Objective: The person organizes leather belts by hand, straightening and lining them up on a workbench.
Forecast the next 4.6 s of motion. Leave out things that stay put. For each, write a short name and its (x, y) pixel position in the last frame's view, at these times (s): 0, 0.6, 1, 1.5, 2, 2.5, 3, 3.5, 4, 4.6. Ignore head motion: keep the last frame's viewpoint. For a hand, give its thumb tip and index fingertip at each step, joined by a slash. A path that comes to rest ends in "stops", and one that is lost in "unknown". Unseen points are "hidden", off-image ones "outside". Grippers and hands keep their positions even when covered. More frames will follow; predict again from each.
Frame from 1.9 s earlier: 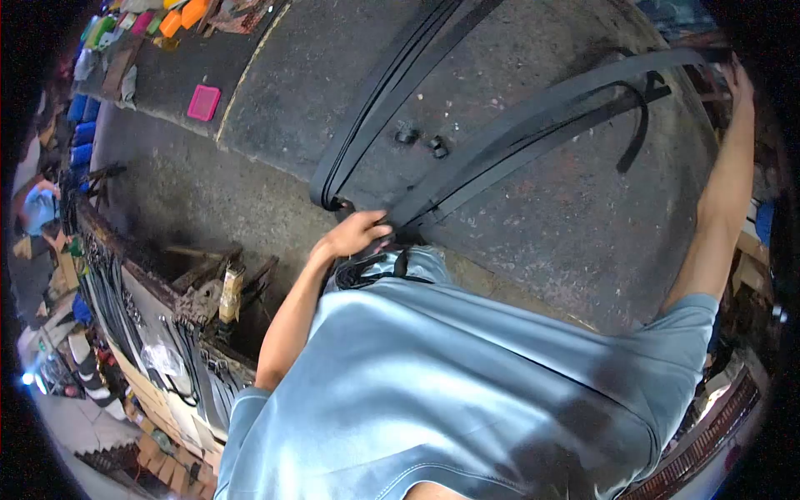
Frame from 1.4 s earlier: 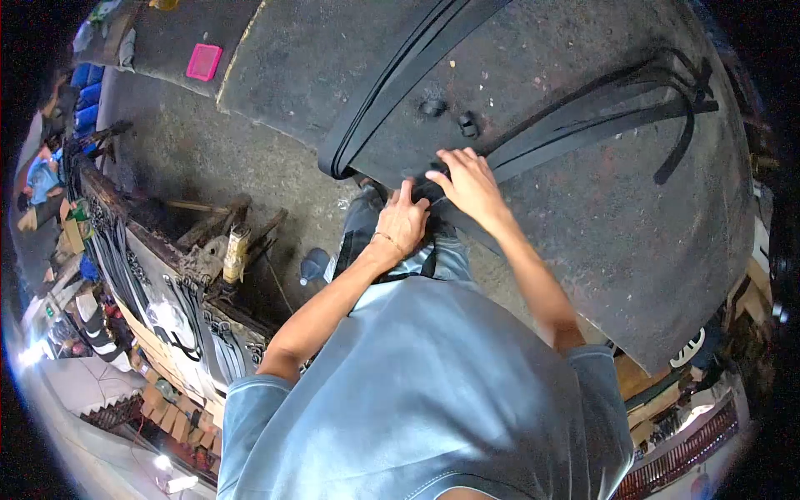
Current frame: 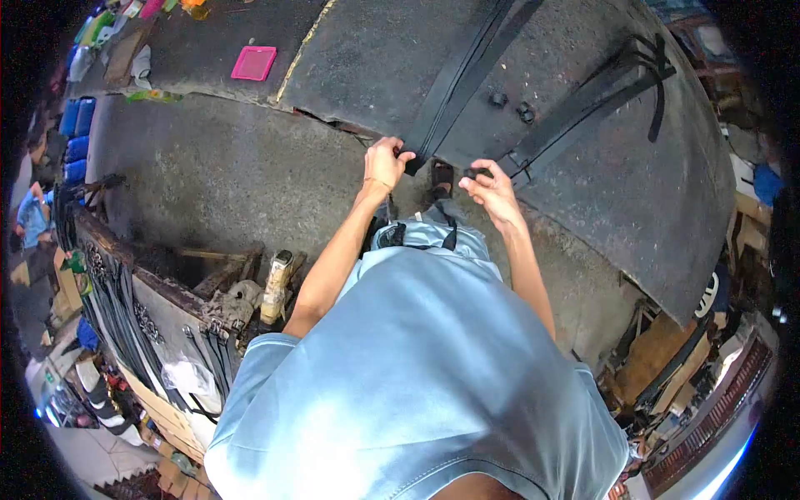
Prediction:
black leather belt: (458, 75) (446, 81) (444, 89) (443, 86) (437, 80) (455, 77) (534, 74) (611, 86) (604, 103) (585, 116)
black leather belt: hidden hidden hidden hidden hidden hidden hidden (566, 39) (566, 39) (492, 61)
small black belt loop: (476, 174) (443, 210) (445, 220) (428, 191) (394, 192) (392, 196) (411, 206) (553, 134) (533, 140) hidden
left hand: (411, 154)/(397, 146) (420, 145)/(415, 126) (434, 133)/(417, 110) (420, 146)/(428, 154) (401, 206)/(397, 203) (389, 236)/(393, 213) (407, 222)/(406, 212) (548, 147)/(546, 151) (497, 149)/(479, 157) (425, 161)/(399, 158)
right hand: (464, 181)/(469, 166) (443, 213)/(447, 203) (442, 225)/(452, 213) (424, 194)/(434, 183) (391, 185)/(401, 166) (446, 76)/(430, 81) outside unknown

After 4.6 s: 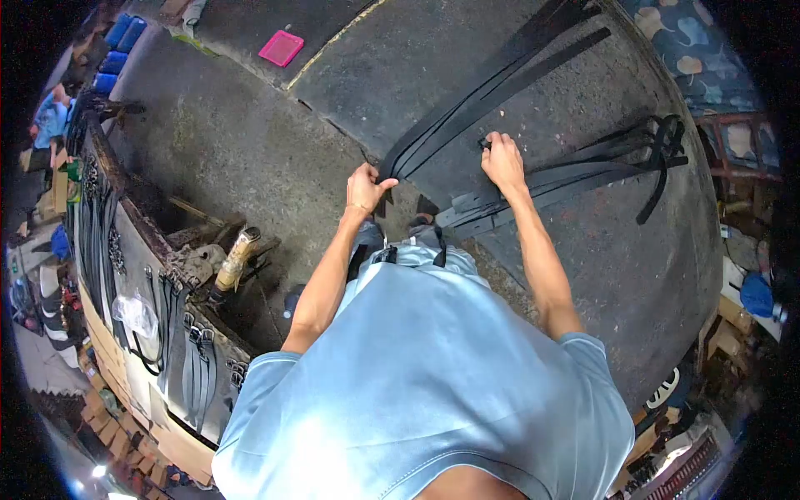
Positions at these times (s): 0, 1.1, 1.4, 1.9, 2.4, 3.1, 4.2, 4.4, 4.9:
black leather belt: (462, 97) (440, 91) (463, 95) (500, 99) (501, 136) (437, 144) (451, 112) (470, 105) (562, 149)
small black belt loop: (486, 142) (448, 154) (454, 177) (512, 188) (490, 205) (442, 231) (407, 176) (395, 188) hidden
left hand: (394, 182)/(373, 173) (429, 170)/(431, 172) (452, 184)/(447, 186) (484, 183)/(475, 175) (434, 173)/(441, 174) (427, 155)/(430, 154) (400, 164)/(403, 168) (398, 181)/(400, 201) (339, 266)/(325, 278)
right hand: (489, 149)/(491, 139) (449, 163)/(453, 145) (459, 185)/(463, 179) (521, 197)/(518, 186) (493, 214)/(496, 201) (436, 239)/(445, 229) (402, 183)/(408, 171) (402, 181)/(400, 169) (656, 61)/(645, 53)

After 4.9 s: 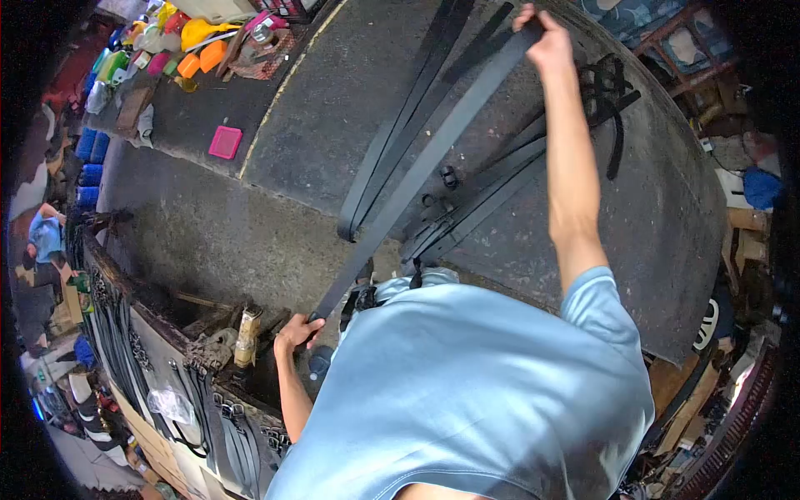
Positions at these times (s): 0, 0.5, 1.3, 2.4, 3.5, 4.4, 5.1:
black leather belt: (431, 156) (529, 139) (518, 150) (452, 174) hidden hidden hidden
black leather belt: hidden (398, 121) (398, 121) (338, 179) (330, 179) (352, 162) (352, 172)
small black belt loop: (428, 200) (428, 200) hidden (367, 234) (359, 271) (358, 242) hidden
left hand: (323, 321)/(315, 334) (401, 270)/(387, 283) (411, 241)/(400, 244) (328, 264)/(342, 246) (335, 243)/(336, 212) (348, 232)/(348, 223) (334, 294)/(331, 298)
right hand: (539, 10)/(525, 8) (698, 42)/(684, 29) (418, 199)/(421, 189) (364, 239)/(362, 226) (343, 276)/(356, 262) (347, 247)/(362, 232) (329, 246)/(328, 230)

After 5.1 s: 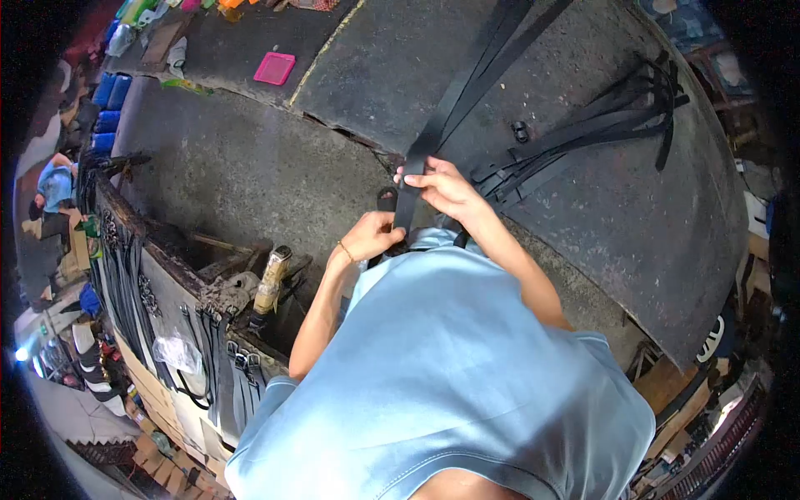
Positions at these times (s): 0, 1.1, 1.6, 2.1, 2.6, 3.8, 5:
black leather belt: (452, 100) (592, 124) (592, 105) (588, 113) (588, 113) hidden hidden
black leather belt: hidden (521, 47) (521, 47) (499, 51) (485, 58) (456, 91) (460, 85)
small black belt loop: (520, 131) (520, 131) (520, 131) (518, 126) (515, 119) (441, 222) (422, 201)
left hand: (403, 232)/(398, 237) (419, 217)/(404, 219) (479, 197)/(465, 202) (428, 162)/(415, 148) (428, 164)/(416, 157) (429, 143)/(431, 138) (418, 211)/(412, 209)

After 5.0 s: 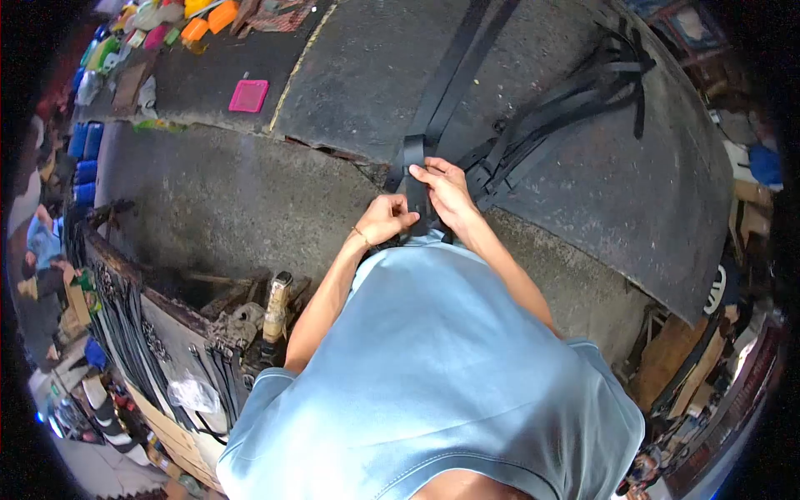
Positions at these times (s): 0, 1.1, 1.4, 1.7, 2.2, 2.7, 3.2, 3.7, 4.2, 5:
black leather belt: (438, 87) (566, 123) (581, 103) (575, 84) (559, 92) (559, 92) hidden hidden hidden hidden
black leather belt: (465, 75) (465, 75) (465, 75) (465, 75) (465, 75) (465, 75) (465, 75) (437, 97) (435, 104) (446, 101)
small black belt loop: (500, 125) (500, 125) (500, 125) (500, 125) (458, 127) (450, 137) (359, 170) hidden hidden hidden
small black belt loop: hidden hidden hidden hidden hidden hidden hidden hidden (447, 240) (439, 224)
left hand: (416, 217)/(409, 216) (418, 231)/(420, 235) (515, 164)/(510, 169) (488, 164)/(479, 161) (462, 129)/(456, 120) (448, 135)/(449, 129) (354, 160)/(358, 159) (388, 188)/(386, 182) (400, 188)/(392, 191) (432, 201)/(423, 192)
right hand: (414, 167)/(418, 160) (698, 44)/(687, 32) (704, 43)/(699, 51) (529, 85)/(529, 78) (470, 127)/(465, 116) (465, 142)/(462, 127) (420, 226)/(416, 219) (395, 266)/(393, 266) (455, 233)/(442, 226) (440, 231)/(443, 218)

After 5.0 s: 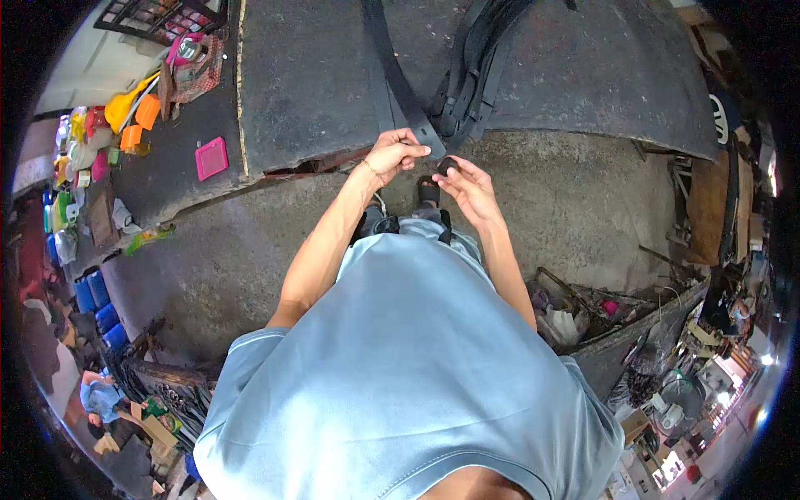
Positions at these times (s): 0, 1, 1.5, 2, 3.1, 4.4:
black leather belt: (388, 60) (378, 48) (381, 47) (382, 48) (378, 61) (370, 39)
small black belt loop: hidden hidden hidden hidden (368, 174) (340, 162)
small black belt loop: (446, 166) (417, 150) (418, 158) hidden hidden hidden
left hand: (427, 148)/(415, 144) (408, 151)/(409, 155) (415, 143)/(408, 152) (411, 128)/(404, 139) (367, 162)/(374, 157) (332, 170)/(327, 162)
right hand: (451, 171)/(446, 159) (414, 155)/(424, 146) (415, 168)/(427, 162) (421, 177)/(428, 170) (396, 174)/(396, 178) (345, 155)/(353, 156)

